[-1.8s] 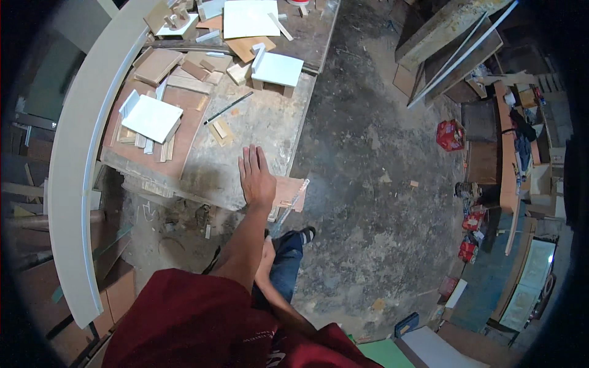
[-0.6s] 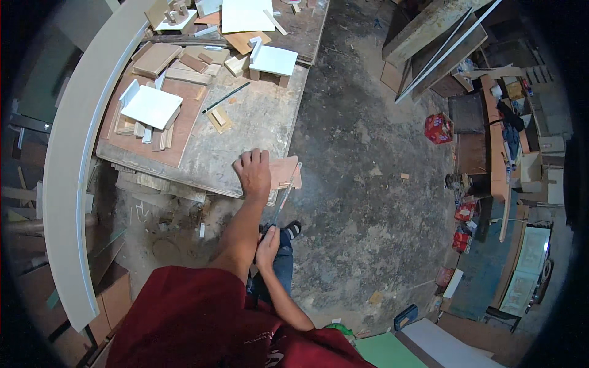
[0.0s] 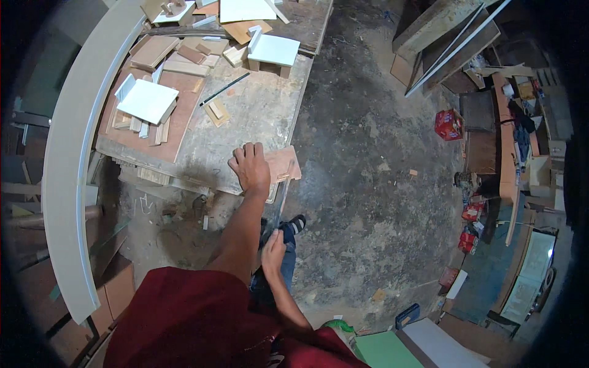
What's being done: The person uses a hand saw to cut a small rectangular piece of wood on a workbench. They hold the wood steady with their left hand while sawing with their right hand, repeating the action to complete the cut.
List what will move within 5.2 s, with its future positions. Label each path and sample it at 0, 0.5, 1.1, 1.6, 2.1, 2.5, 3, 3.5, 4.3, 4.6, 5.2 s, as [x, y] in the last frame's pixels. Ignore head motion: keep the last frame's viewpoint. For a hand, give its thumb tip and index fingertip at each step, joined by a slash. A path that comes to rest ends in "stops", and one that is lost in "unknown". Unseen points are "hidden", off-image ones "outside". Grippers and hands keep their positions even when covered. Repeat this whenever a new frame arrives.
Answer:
hand saw with black handle: [283, 199] [285, 203] [293, 179] [290, 186] [295, 175] [282, 192] [281, 195] [286, 187] [293, 180] [288, 185] [283, 197]
right hand: [275, 231]/[271, 237] [280, 235]/[277, 241] [281, 208]/[278, 212] [273, 212]/[270, 217] [269, 209]/[265, 214] [259, 215]/[258, 217] [257, 218]/[255, 222] [258, 216]/[256, 217] [261, 214]/[258, 219] [258, 214]/[257, 217] [264, 221]/[262, 225]

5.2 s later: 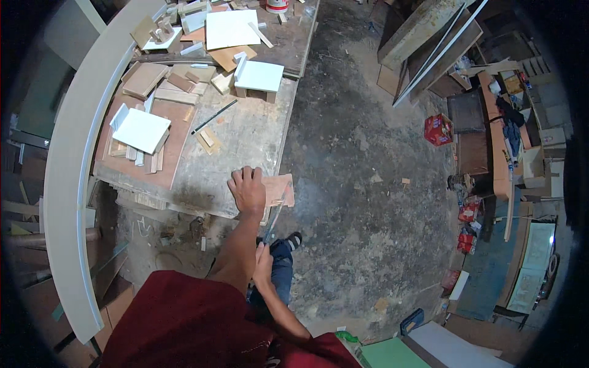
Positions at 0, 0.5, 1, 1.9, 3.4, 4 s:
hand saw with black handle: [276, 216] [276, 213] [280, 201] [271, 221] [281, 195] [279, 198]
right hand: [260, 240]/[258, 244] [257, 239]/[256, 239] [258, 232]/[253, 236] [256, 240]/[253, 242] [287, 223]/[286, 230] [282, 229]/[280, 231]

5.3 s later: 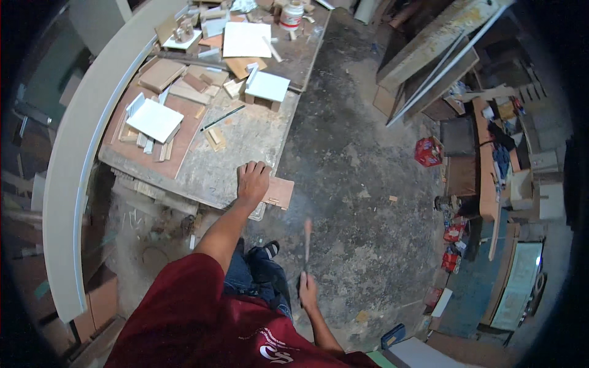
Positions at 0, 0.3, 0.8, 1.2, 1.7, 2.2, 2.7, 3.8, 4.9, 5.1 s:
small plywood piece with attached strips: [274, 190] [280, 196] [252, 212] [262, 196] [269, 177] [220, 167] [204, 155] [198, 147] [240, 156] [235, 183]
hand saw with black handle: [307, 250] [307, 195] [302, 149] [308, 122] [296, 86] [256, 61] [239, 46] [240, 75] [278, 117] [253, 149]
left hand: [267, 174]/[270, 169] [278, 186]/[274, 181] [249, 205]/[243, 201] [267, 200]/[250, 182] [276, 184]/[252, 164] [217, 184]/[199, 157] [163, 143]/[178, 125] [174, 129]/[195, 122] [258, 187]/[228, 141] [245, 192]/[236, 167]
right hand: [300, 271]/[298, 277] [295, 211]/[289, 213] [275, 201]/[284, 181] [281, 191]/[284, 173] [284, 169]/[282, 153] [248, 149]/[244, 142] [239, 131]/[236, 124] [262, 125]/[261, 129] [259, 173]/[265, 175] [256, 192]/[260, 191]

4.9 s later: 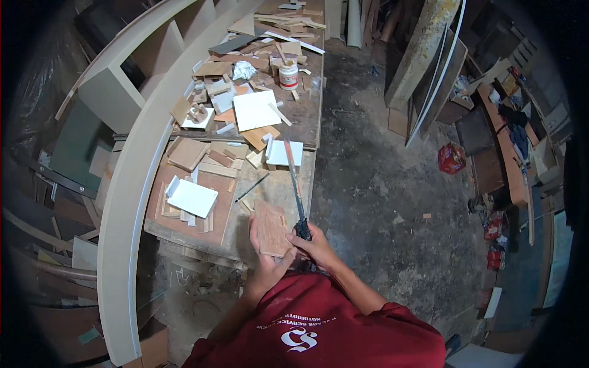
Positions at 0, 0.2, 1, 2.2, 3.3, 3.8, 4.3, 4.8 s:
small plywood piece with attached strips: [271, 230] [271, 247] [273, 244] [271, 241] [297, 247] [294, 250] stops
hand saw with black handle: [296, 189] [282, 214] [277, 251] [283, 264] [308, 253] [295, 252] [299, 247] [301, 257]
left hand: [290, 251]/[260, 220] [282, 253]/[270, 234] [278, 261]/[274, 256] [270, 258]/[265, 255] [286, 236]/[285, 231] [277, 232]/[264, 223] [277, 235]/[268, 225] [278, 236]/[271, 224]
right hand: [289, 238]/[295, 238] [291, 250]/[294, 248] [291, 277]/[292, 278] [305, 294]/[310, 295] [321, 276]/[322, 283] [310, 274]/[312, 281] [299, 275]/[297, 280] [297, 279]/[293, 283]

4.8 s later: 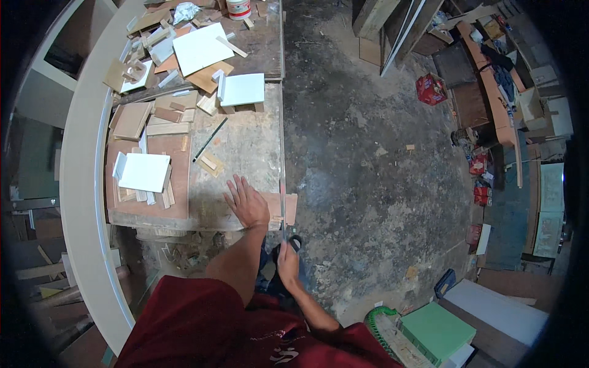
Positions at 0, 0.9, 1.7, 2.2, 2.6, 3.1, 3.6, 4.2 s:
left hand: [253, 190]/[241, 178] [253, 189]/[243, 177] [253, 188]/[243, 177] [254, 189]/[243, 176] [255, 189]/[244, 177] [255, 187]/[244, 175] [266, 187]/[254, 173] [265, 187]/[255, 174]
right hand: [284, 238]/[281, 242] [276, 236]/[272, 239] [285, 241]/[282, 242] [295, 241]/[295, 244] [293, 243]/[295, 250] [301, 251]/[299, 256] [298, 240]/[297, 243] [293, 239]/[292, 245]

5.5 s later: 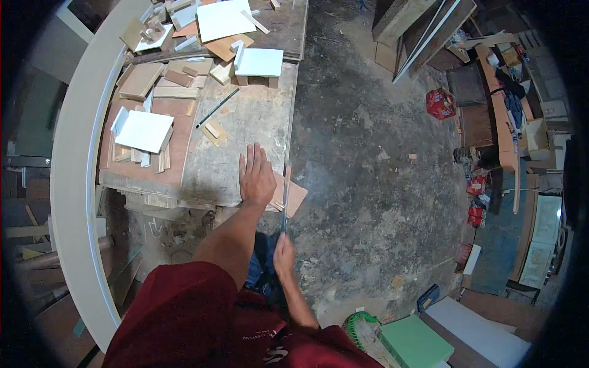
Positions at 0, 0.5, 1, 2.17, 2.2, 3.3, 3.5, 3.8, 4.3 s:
hand saw with black handle: [285, 201] [285, 188] [284, 204] [292, 184] [292, 184] [286, 213] [287, 225] [287, 214] [285, 192]
right hand: [283, 237]/[279, 242] [282, 228]/[279, 234] [277, 234]/[275, 239] [276, 235]/[271, 242] [276, 235]/[270, 243] [286, 246]/[283, 253] [290, 254]/[288, 259] [285, 249]/[282, 254] [283, 233]/[279, 240]

